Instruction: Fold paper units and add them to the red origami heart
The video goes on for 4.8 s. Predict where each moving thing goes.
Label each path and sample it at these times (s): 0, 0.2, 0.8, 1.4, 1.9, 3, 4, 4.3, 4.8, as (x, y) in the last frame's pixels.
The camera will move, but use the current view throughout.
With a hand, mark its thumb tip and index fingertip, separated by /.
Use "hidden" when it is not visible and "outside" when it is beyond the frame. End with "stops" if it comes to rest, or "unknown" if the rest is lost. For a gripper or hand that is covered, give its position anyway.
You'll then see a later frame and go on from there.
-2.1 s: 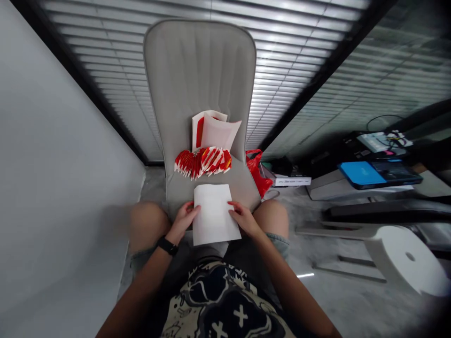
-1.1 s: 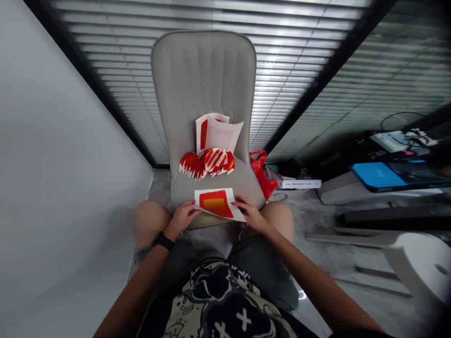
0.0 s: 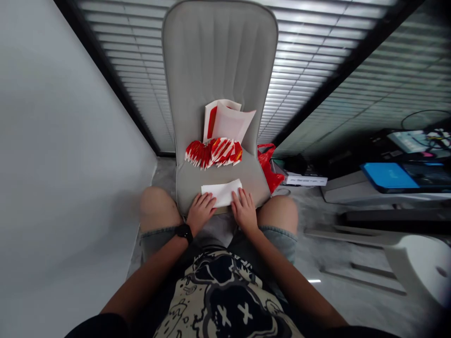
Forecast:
right hand: (233, 204)/(232, 193) (232, 205)/(232, 196) (232, 205)/(231, 196) (230, 206)/(232, 196) (231, 206)/(233, 196) (219, 214)/(218, 200) (220, 215)/(218, 200) (241, 214)/(240, 198) (226, 211)/(229, 195)

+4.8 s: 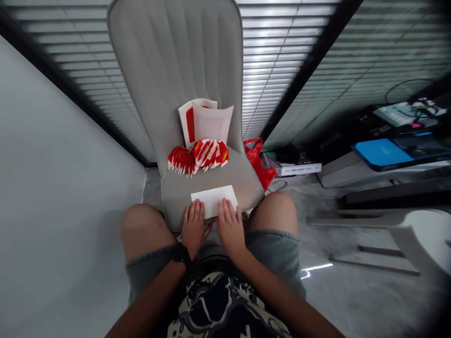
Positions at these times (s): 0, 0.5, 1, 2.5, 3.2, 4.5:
left hand: (207, 222)/(203, 203) (211, 217)/(201, 201) (213, 235)/(207, 215) (196, 213)/(201, 208) (199, 213)/(203, 211) (199, 207)/(201, 196)
right hand: (219, 219)/(219, 201) (225, 213)/(233, 199) (224, 214)/(232, 199) (226, 219)/(225, 206) (223, 211)/(220, 209) (217, 195)/(223, 196)

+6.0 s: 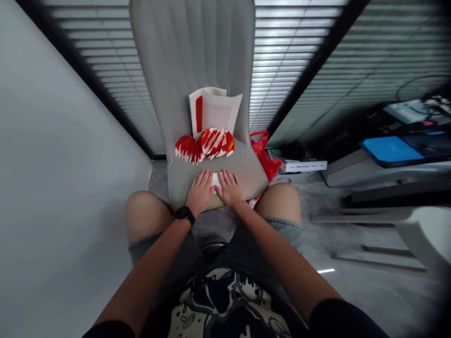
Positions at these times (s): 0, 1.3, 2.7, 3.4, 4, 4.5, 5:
white paper sheet with red and gold square: (216, 179) (209, 184) (201, 181) (220, 185) (213, 190) stops
left hand: (212, 188)/(211, 175) (201, 191)/(199, 177) (206, 190)/(194, 171) (211, 197)/(210, 183) (210, 202)/(213, 198) (213, 207)/(217, 204) (213, 201)/(220, 198)
right hand: (216, 186)/(219, 173) (215, 183)/(218, 170) (205, 177)/(205, 177) (233, 192)/(230, 192) (226, 206)/(221, 196) (228, 204)/(224, 200) (229, 195)/(226, 194)

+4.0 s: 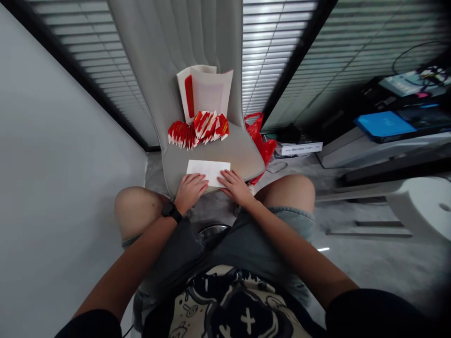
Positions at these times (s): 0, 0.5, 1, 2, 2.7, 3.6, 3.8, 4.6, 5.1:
left hand: (206, 185)/(209, 181) (209, 189)/(213, 187) (208, 183)/(215, 180) (205, 191)/(213, 181) (205, 194)/(211, 182) (196, 197)/(200, 182) (196, 200)/(202, 183) (191, 203)/(190, 183) (217, 201)/(222, 181)
right hand: (222, 188)/(216, 178) (224, 186)/(220, 182) (224, 177)/(221, 176) (218, 189)/(214, 177) (219, 190)/(216, 178) (215, 189)/(221, 175) (188, 196)/(193, 178) (228, 193)/(226, 175) (229, 192)/(225, 175)

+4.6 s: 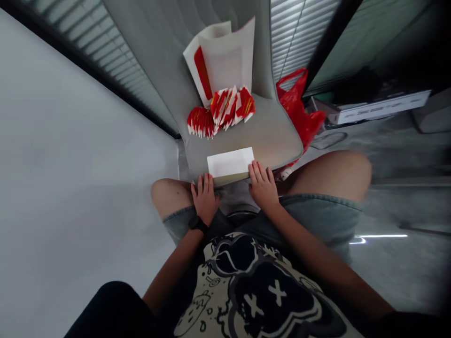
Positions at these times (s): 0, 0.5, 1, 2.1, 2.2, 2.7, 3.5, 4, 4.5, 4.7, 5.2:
white paper sheet with red and gold square: (230, 162) (228, 163) (228, 164) (230, 167) (230, 166) (244, 147) (230, 164) (233, 169) (237, 161) (233, 159) (235, 167)
left hand: (214, 195)/(212, 176) (239, 194)/(244, 173) (223, 193)/(220, 175) (221, 189)/(221, 174) (221, 188)/(221, 174) (206, 184)/(209, 177) (231, 167)/(236, 171) (212, 174)/(214, 179) (228, 174)/(234, 164) (228, 176)/(233, 166) (230, 181)/(230, 164)
right hand: (252, 184)/(250, 165) (253, 184)/(248, 165) (253, 184)/(249, 166) (233, 160)/(237, 154) (233, 157)/(236, 155) (255, 142)/(252, 142) (237, 174)/(237, 160) (254, 159)/(250, 161) (242, 141)/(238, 143) (246, 142)/(237, 136) (244, 175)/(245, 156)

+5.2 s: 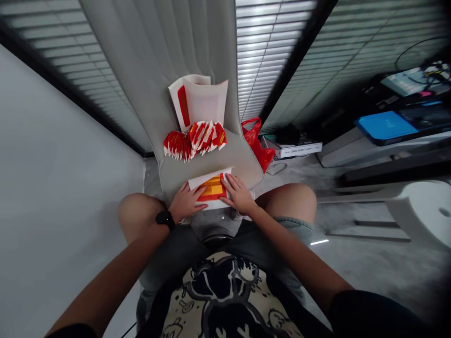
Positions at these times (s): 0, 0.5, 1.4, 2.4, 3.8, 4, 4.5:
white paper sheet with red and gold square: (211, 189) (209, 178) stops
left hand: (207, 203)/(207, 185) (204, 199)/(204, 185) (206, 201)/(207, 188) (203, 191)/(205, 186) (195, 192)/(202, 185) (195, 197)/(200, 184) (204, 199)/(201, 181)
right hand: (220, 196)/(221, 179) (221, 197)/(219, 180) (219, 196)/(215, 184) (219, 184)/(217, 184) (219, 182)/(217, 180) (221, 186)/(217, 181) (222, 196)/(218, 179)

